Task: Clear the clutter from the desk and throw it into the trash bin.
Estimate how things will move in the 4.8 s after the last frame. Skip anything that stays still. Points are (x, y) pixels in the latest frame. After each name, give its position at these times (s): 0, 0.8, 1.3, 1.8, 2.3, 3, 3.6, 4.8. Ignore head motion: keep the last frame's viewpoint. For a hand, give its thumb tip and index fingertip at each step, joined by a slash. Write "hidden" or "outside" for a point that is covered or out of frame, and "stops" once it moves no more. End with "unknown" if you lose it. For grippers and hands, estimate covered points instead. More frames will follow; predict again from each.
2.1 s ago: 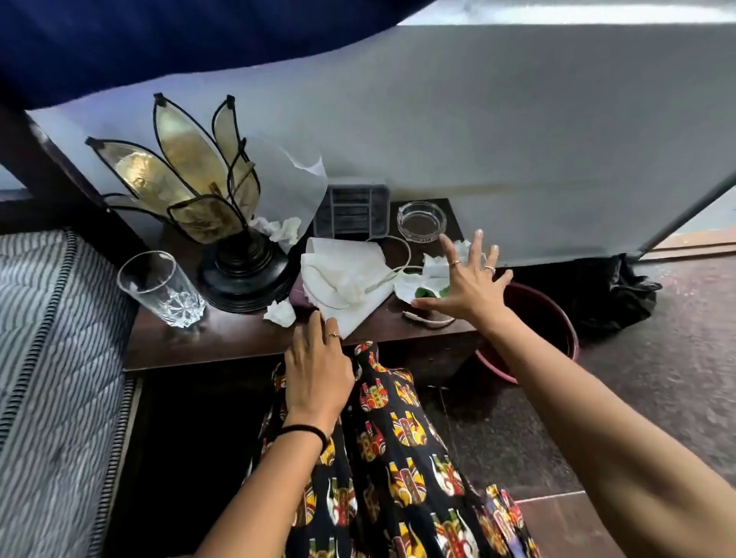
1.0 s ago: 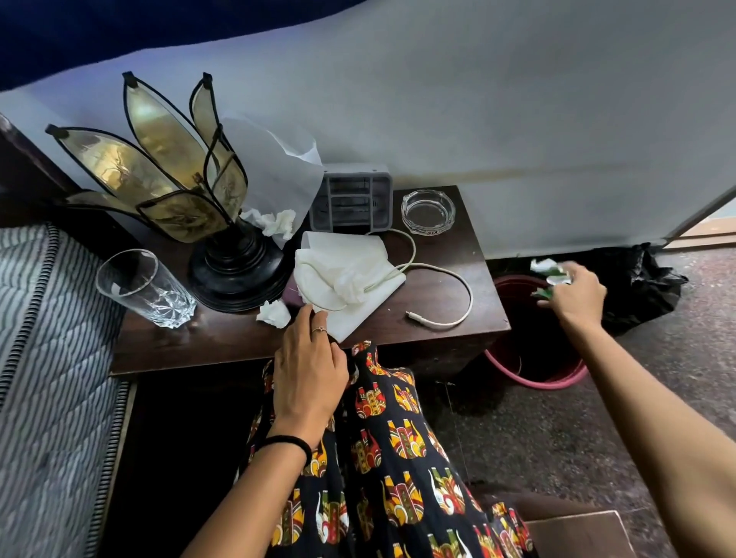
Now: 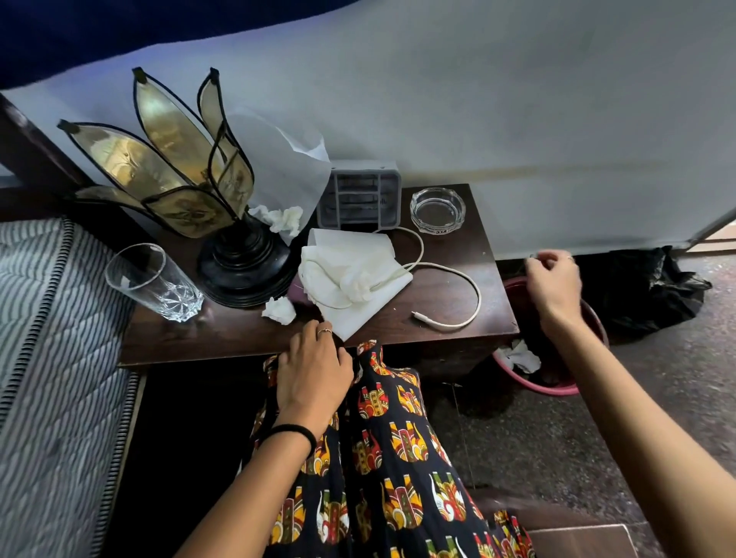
crumpled tissue wad: (355, 284) (357, 282) (482, 248) (537, 329) hidden hidden hidden hidden
crumpled tissue wad: (278, 309) (278, 309) (278, 309) (278, 309) (278, 309) (278, 309) (276, 320) (544, 305)
left hand: (341, 345)/(326, 319) (341, 350)/(328, 330) (341, 351)/(325, 325) (344, 350)/(326, 325) (345, 351)/(326, 325) (305, 362)/(286, 338) (293, 360)/(288, 362) (301, 355)/(288, 336)
right hand: (529, 262)/(533, 258) (373, 288)/(353, 281) (488, 247)/(481, 239) (539, 325)/(535, 319) (558, 298)/(556, 297) (291, 322)/(273, 318) (287, 326)/(271, 317) (531, 308)/(536, 306)

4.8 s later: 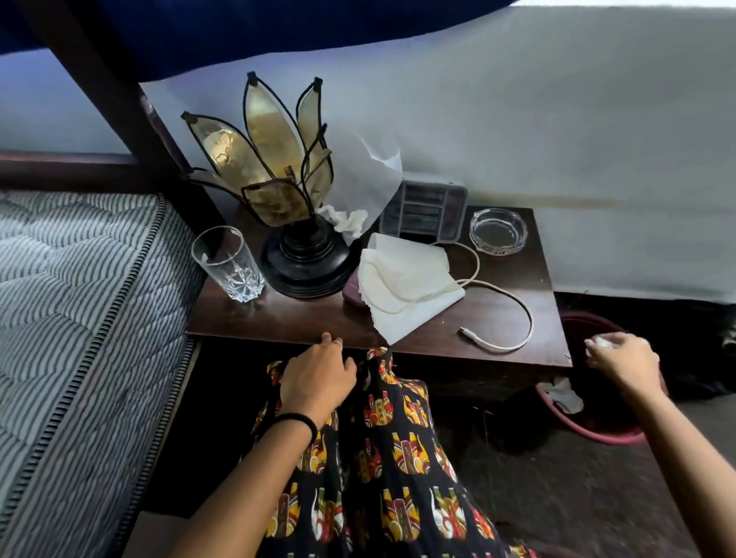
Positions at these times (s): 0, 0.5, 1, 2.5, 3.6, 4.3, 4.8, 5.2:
crumpled tissue wad: (353, 222) (353, 222) (353, 222) (569, 277) hidden hidden hidden hidden
crumpled tissue wad: (331, 215) (331, 215) (331, 215) (331, 215) (331, 215) hidden hidden (495, 238)
right hand: (587, 344)/(592, 343) (571, 299)/(583, 278) (394, 238)/(385, 210) (575, 273)/(566, 272) (510, 228)/(503, 213) (338, 225)/(328, 205) (353, 200)/(344, 198) (487, 248)/(487, 241)

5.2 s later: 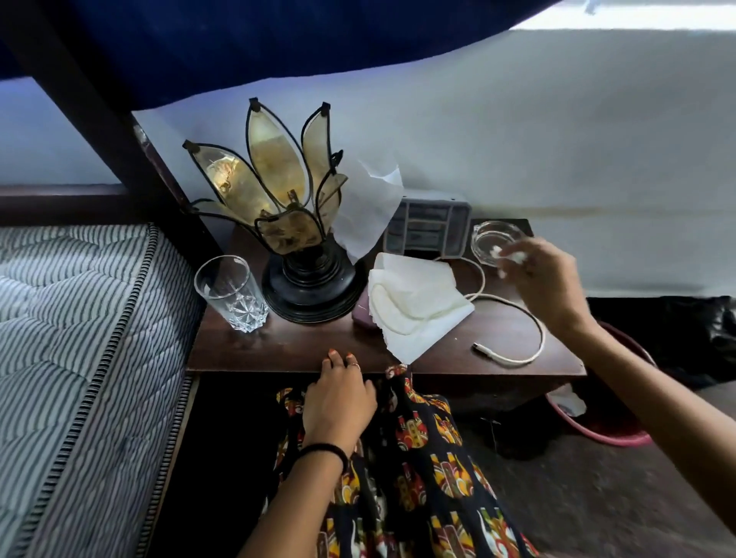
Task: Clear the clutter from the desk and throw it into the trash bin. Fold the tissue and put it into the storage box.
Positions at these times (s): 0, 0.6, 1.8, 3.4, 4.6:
crumpled tissue wad: (509, 254) (629, 350) hidden hidden hidden
translucent white sheet: (367, 204) (367, 204) (367, 204) (659, 377) hidden
left hand: (367, 376)/(347, 349) (366, 375)/(348, 350) (364, 351)/(358, 362) (364, 366)/(352, 345) (367, 352)/(358, 354)
right hand: (499, 264)/(499, 256) (629, 358)/(624, 354) (389, 239)/(379, 213) (661, 384)/(674, 387) (463, 245)/(461, 231)

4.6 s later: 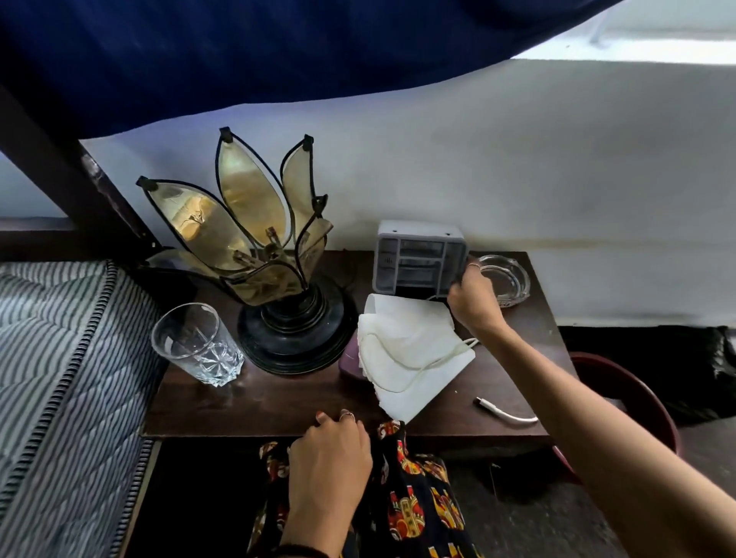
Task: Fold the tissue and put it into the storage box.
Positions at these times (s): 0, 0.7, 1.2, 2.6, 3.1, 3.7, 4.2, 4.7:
grey plastic storage box: (420, 260) (401, 259) (407, 258) stops
large white tissue: (406, 329) (406, 329) (406, 329) (399, 337) (408, 284) (453, 376) (451, 385) (449, 403)
left hand: (356, 413)/(346, 411) (358, 413)/(348, 424) (356, 419)/(349, 440) (353, 418)/(347, 438) (349, 411)/(344, 400) (432, 336)/(421, 340) (410, 346)/(419, 343) (422, 355)/(432, 383)
right hand: (462, 285)/(460, 268) (447, 253)/(446, 263) (455, 285)/(453, 281) (395, 330)/(384, 306) (425, 269)/(429, 260) (464, 344)/(455, 329) (490, 340)/(456, 346) (457, 352)/(432, 355)

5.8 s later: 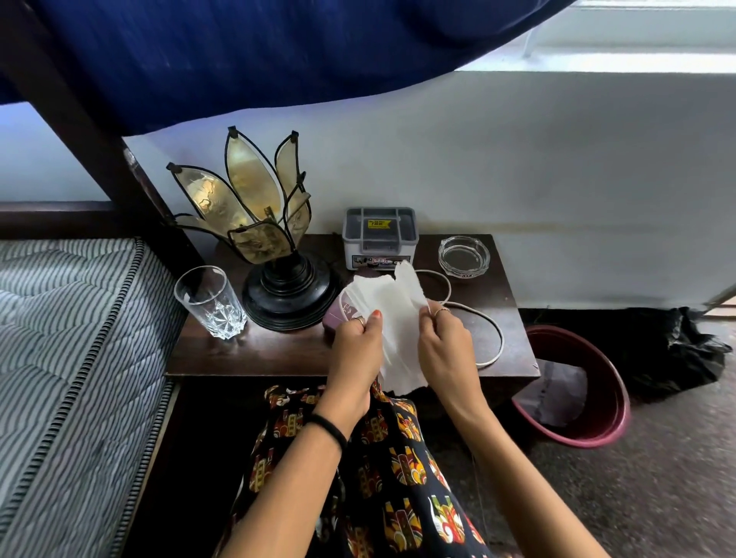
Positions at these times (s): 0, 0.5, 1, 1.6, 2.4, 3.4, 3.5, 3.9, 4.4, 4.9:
large white tissue: (393, 322) (399, 298) (409, 345) (400, 326) (423, 310) (398, 270) (395, 265) (407, 184) (406, 194) (395, 208)
left hand: (379, 309)/(393, 323) (374, 283)/(412, 311) (388, 273)/(394, 280) (372, 286)/(365, 284) (386, 317)/(386, 280) (389, 294)/(388, 284) (384, 292)/(384, 281) (327, 294)/(325, 286) (335, 302)/(337, 292) (333, 303)/(337, 294)
right hand: (427, 304)/(410, 326) (392, 325)/(380, 312) (412, 331)/(402, 327) (418, 340)/(413, 322) (455, 330)/(443, 309) (414, 267)/(417, 267) (416, 266)/(418, 263) (425, 181)/(433, 171) (421, 191)/(430, 178) (406, 201)/(413, 174)

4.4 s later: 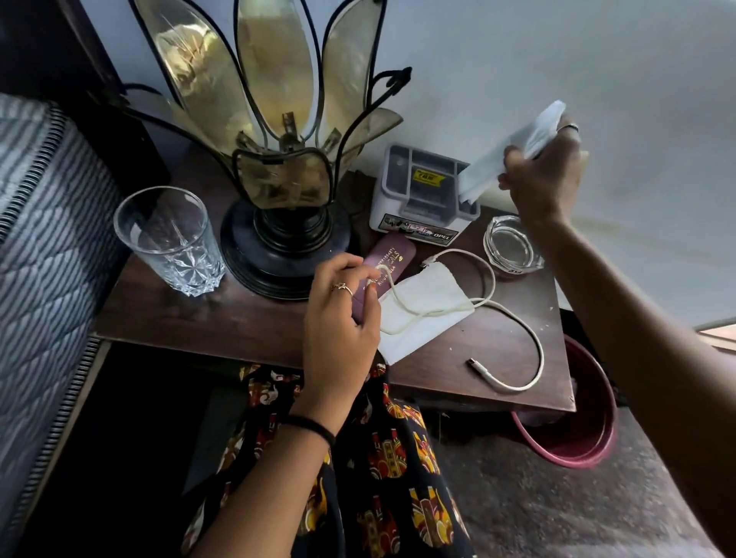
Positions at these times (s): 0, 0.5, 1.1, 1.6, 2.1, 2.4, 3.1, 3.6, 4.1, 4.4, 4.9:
large white tissue: (508, 152) (479, 167) (513, 170) (513, 170) (513, 170) (513, 170) (513, 170) (513, 170) (513, 170) (513, 170) hidden
white rectangular tissue: (422, 311) (422, 311) (422, 311) (426, 305) (473, 312) (500, 287) (453, 309) (416, 292) (432, 291) (481, 188) (448, 145)
left hand: (367, 286)/(372, 273) (364, 287)/(370, 274) (350, 299)/(367, 285) (374, 302)/(368, 317) (371, 296)/(364, 309) (370, 295)/(367, 301) (447, 304)/(444, 283) (398, 297)/(390, 276) (416, 299)/(402, 271) (410, 292)/(393, 270) (382, 283)/(375, 271)
right hand: (515, 150)/(530, 132) (485, 157)/(504, 119) (450, 353)/(435, 341) (420, 346)/(409, 326) (504, 305)/(498, 301) (535, 266)/(534, 268) (452, 271)/(458, 271) (528, 288)/(486, 302) (459, 308)/(457, 289) (502, 199)/(506, 189) (478, 149)/(484, 93)

